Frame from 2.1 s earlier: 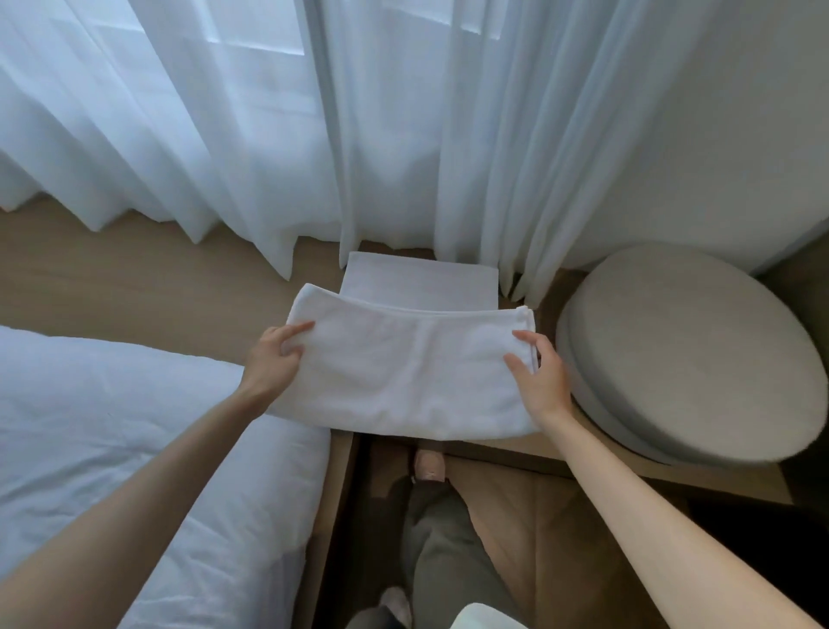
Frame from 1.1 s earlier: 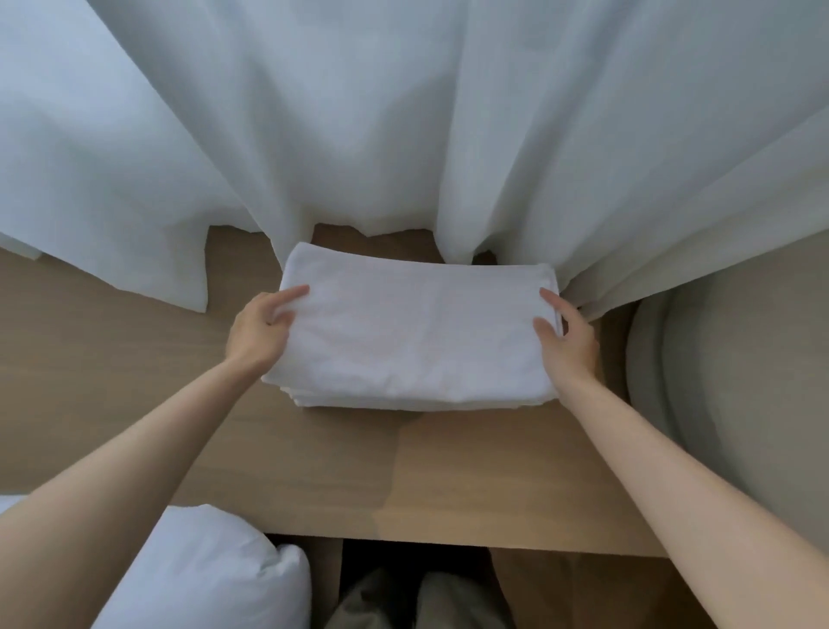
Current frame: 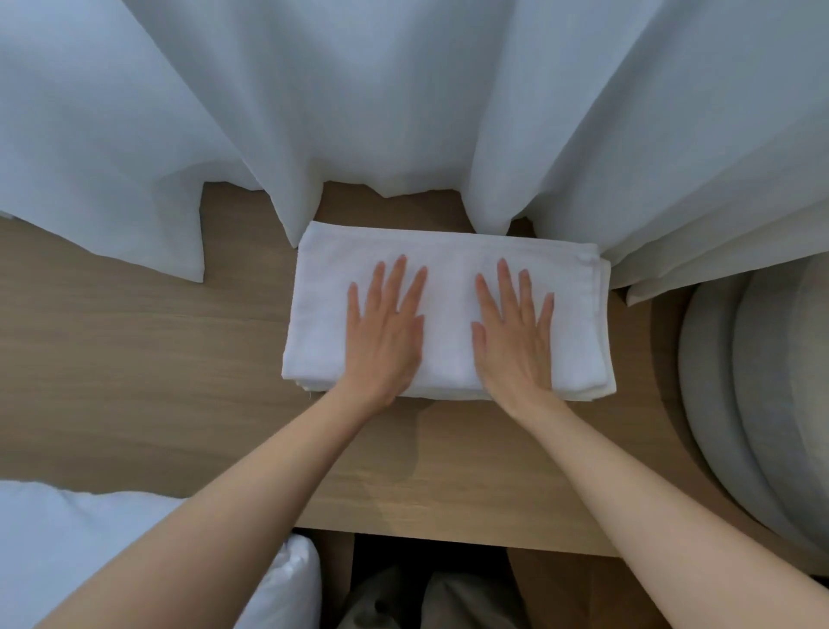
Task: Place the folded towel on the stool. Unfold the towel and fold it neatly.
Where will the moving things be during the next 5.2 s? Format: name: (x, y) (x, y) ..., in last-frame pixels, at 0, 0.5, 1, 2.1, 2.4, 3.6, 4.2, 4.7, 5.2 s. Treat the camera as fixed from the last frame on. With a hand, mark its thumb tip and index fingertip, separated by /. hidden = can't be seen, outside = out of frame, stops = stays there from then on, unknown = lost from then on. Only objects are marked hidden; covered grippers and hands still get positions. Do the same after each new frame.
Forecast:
left hand: (420, 310)/(419, 261) (400, 318)/(390, 269) (397, 325)/(389, 278) unknown
right hand: (477, 320)/(487, 271) (503, 321)/(524, 276) (509, 330)/(524, 282) unknown

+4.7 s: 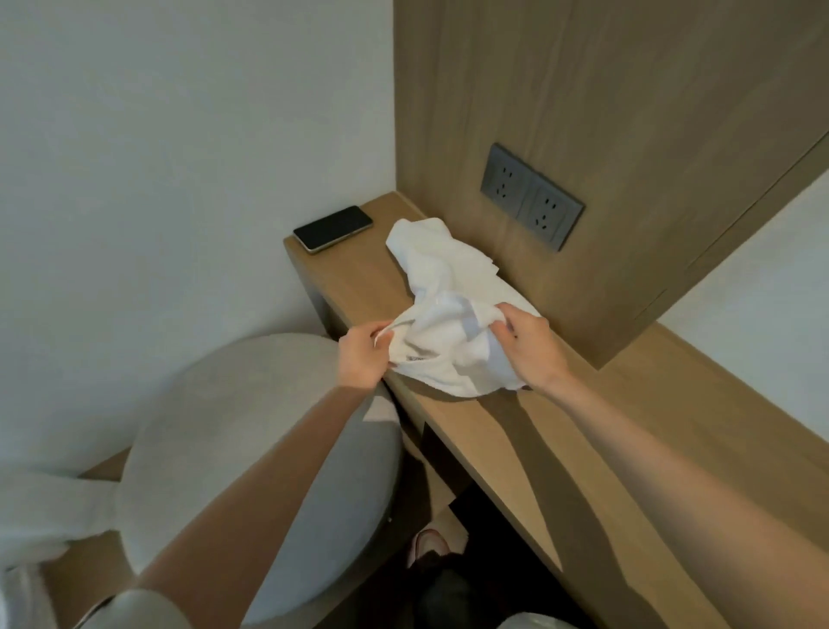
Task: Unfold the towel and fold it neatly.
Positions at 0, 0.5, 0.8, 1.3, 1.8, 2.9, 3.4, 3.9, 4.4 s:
white towel: (453, 318) (469, 329) (504, 348) (740, 588) outside outside outside outside outside
left hand: (384, 330)/(390, 323) (366, 250)/(375, 252) (405, 212)/(424, 216) outside unknown
right hand: (493, 316)/(484, 326) (585, 241)/(568, 266) (676, 206)/(650, 246) outside unknown

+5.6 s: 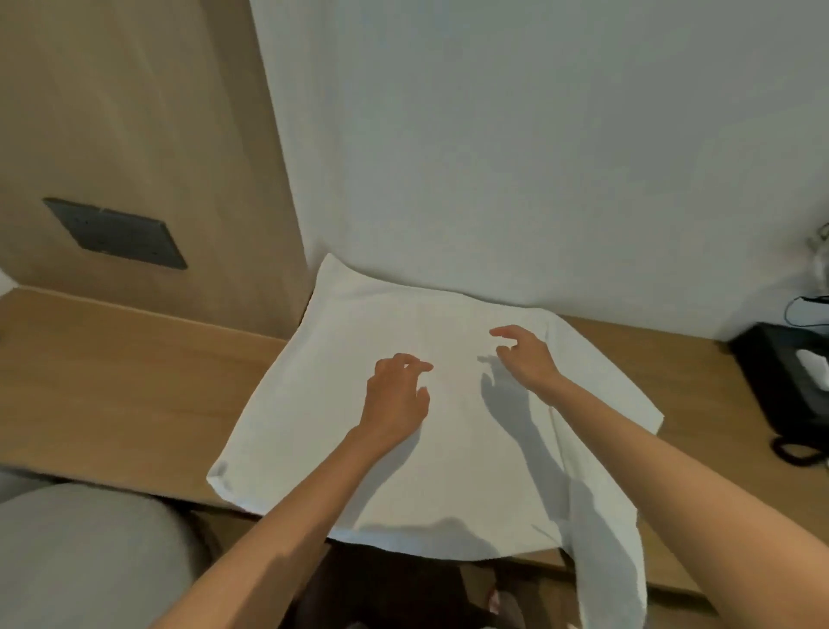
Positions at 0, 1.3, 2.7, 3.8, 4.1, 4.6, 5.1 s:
white towel: (440, 421) (519, 419) (521, 403) (522, 425) (512, 428) (514, 437) (517, 440)
left hand: (423, 381)/(429, 359) (601, 397)/(587, 370) (614, 377)/(599, 345) (617, 412)/(604, 380) (587, 435)/(571, 401) (633, 512)/(620, 468) (641, 535)/(632, 486)
right hand: (503, 348)/(492, 332) (694, 360)/(691, 332) (696, 332)/(691, 330) (632, 409)/(632, 380) (675, 460)/(674, 428) (665, 527)/(680, 490) (684, 561)/(682, 513)

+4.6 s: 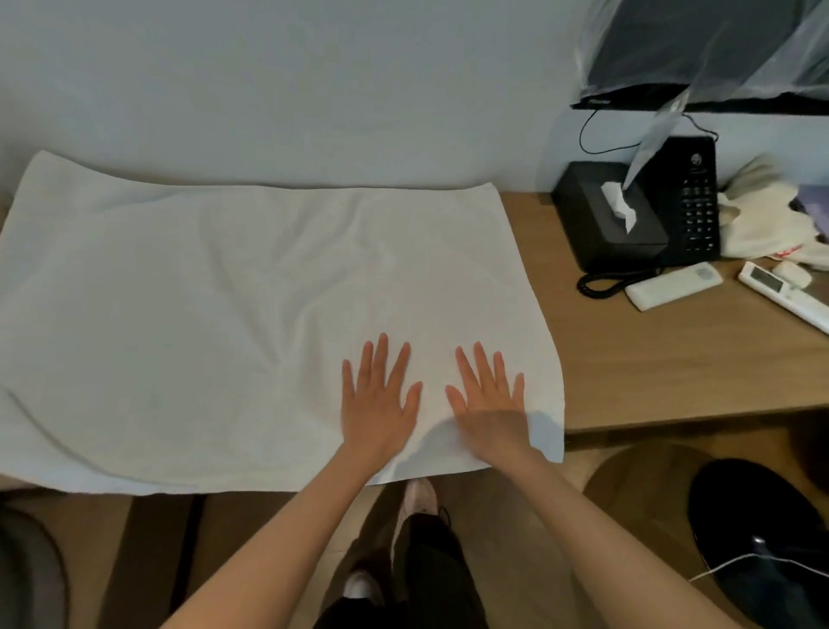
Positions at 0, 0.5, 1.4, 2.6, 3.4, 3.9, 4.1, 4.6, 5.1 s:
white towel: (272, 331) (265, 333) (294, 365) (203, 358) (243, 332) (271, 319) (261, 306) (255, 304) (251, 328)
left hand: (415, 379)/(403, 337) (413, 399)/(403, 352) (56, 479)/(42, 418) outside (80, 288)/(63, 242) (150, 222)/(141, 197) (142, 216)/(118, 191) (130, 241)/(111, 210) (110, 343)/(98, 308)
right hand: (451, 385)/(464, 345) (465, 413)/(466, 367) (216, 457)/(205, 417) (140, 459)/(124, 426) (165, 297)/(170, 263) (178, 231)/(189, 204) (174, 231)/(188, 203) (195, 236)/(194, 209) (186, 332)/(181, 295)

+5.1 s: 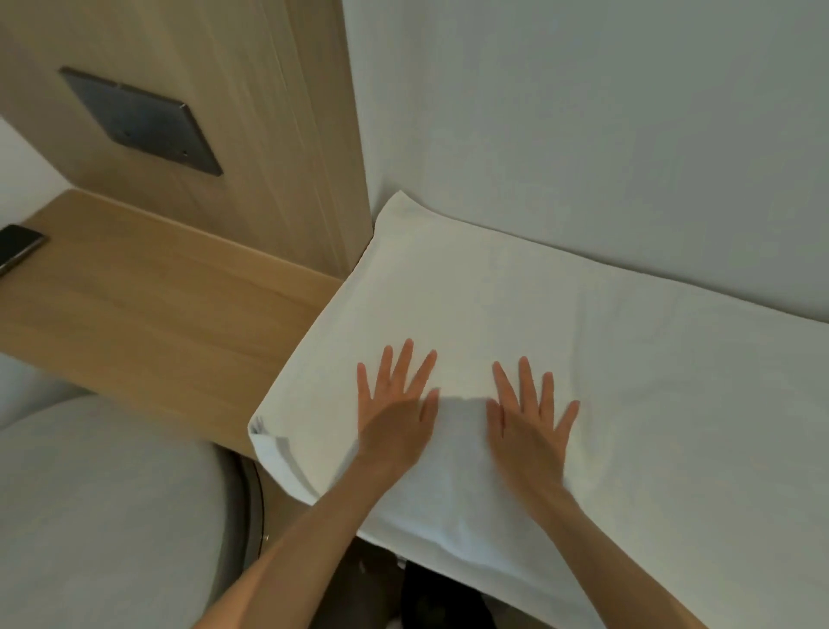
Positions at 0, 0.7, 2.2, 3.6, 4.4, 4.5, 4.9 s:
white towel: (563, 421) (599, 457) (732, 514) (511, 413) (561, 450) (569, 452) (578, 458)
left hand: (430, 385)/(428, 346) (506, 450)/(499, 397) (743, 562)/(718, 504) (296, 451)/(275, 433) (470, 443)/(479, 422) (484, 443)/(493, 423) (503, 441)/(506, 415)
right hand: (499, 400)/(505, 360) (633, 478)/(645, 433) outside (381, 477)/(404, 444) (505, 446)/(486, 421) (521, 447)/(501, 413) (524, 444)/(507, 423)

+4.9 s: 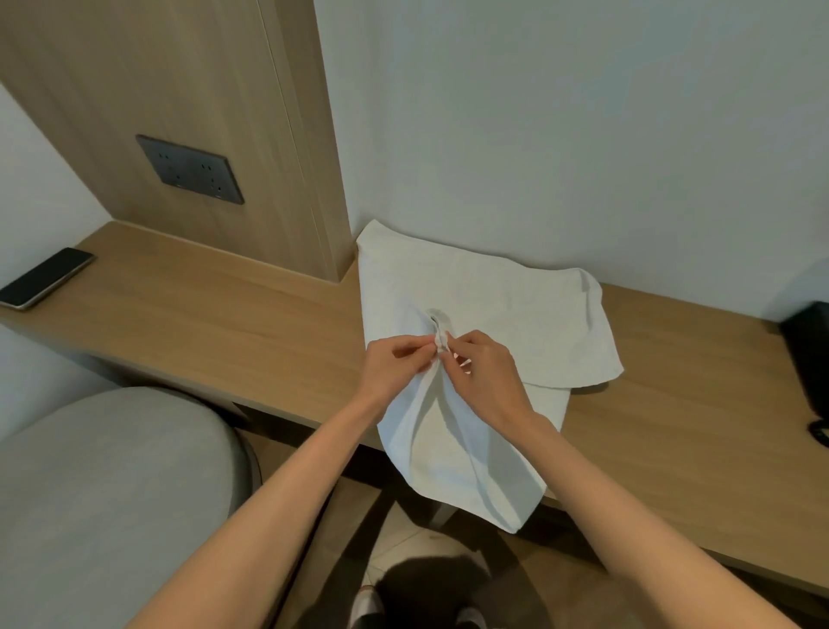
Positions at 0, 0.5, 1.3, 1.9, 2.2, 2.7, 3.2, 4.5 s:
white towel: (482, 363) (480, 357) (571, 295) (643, 506) outside outside (489, 493) (498, 374)
left hand: (432, 350)/(435, 337) (423, 344)/(439, 324) (414, 365)/(408, 321) (250, 118)/(269, 48) outside (154, 481)/(211, 483) (336, 327)/(357, 316) (453, 279)/(454, 268)
right hand: (443, 348)/(437, 343) (476, 330)/(476, 343) (721, 145)/(723, 136) outside unknown

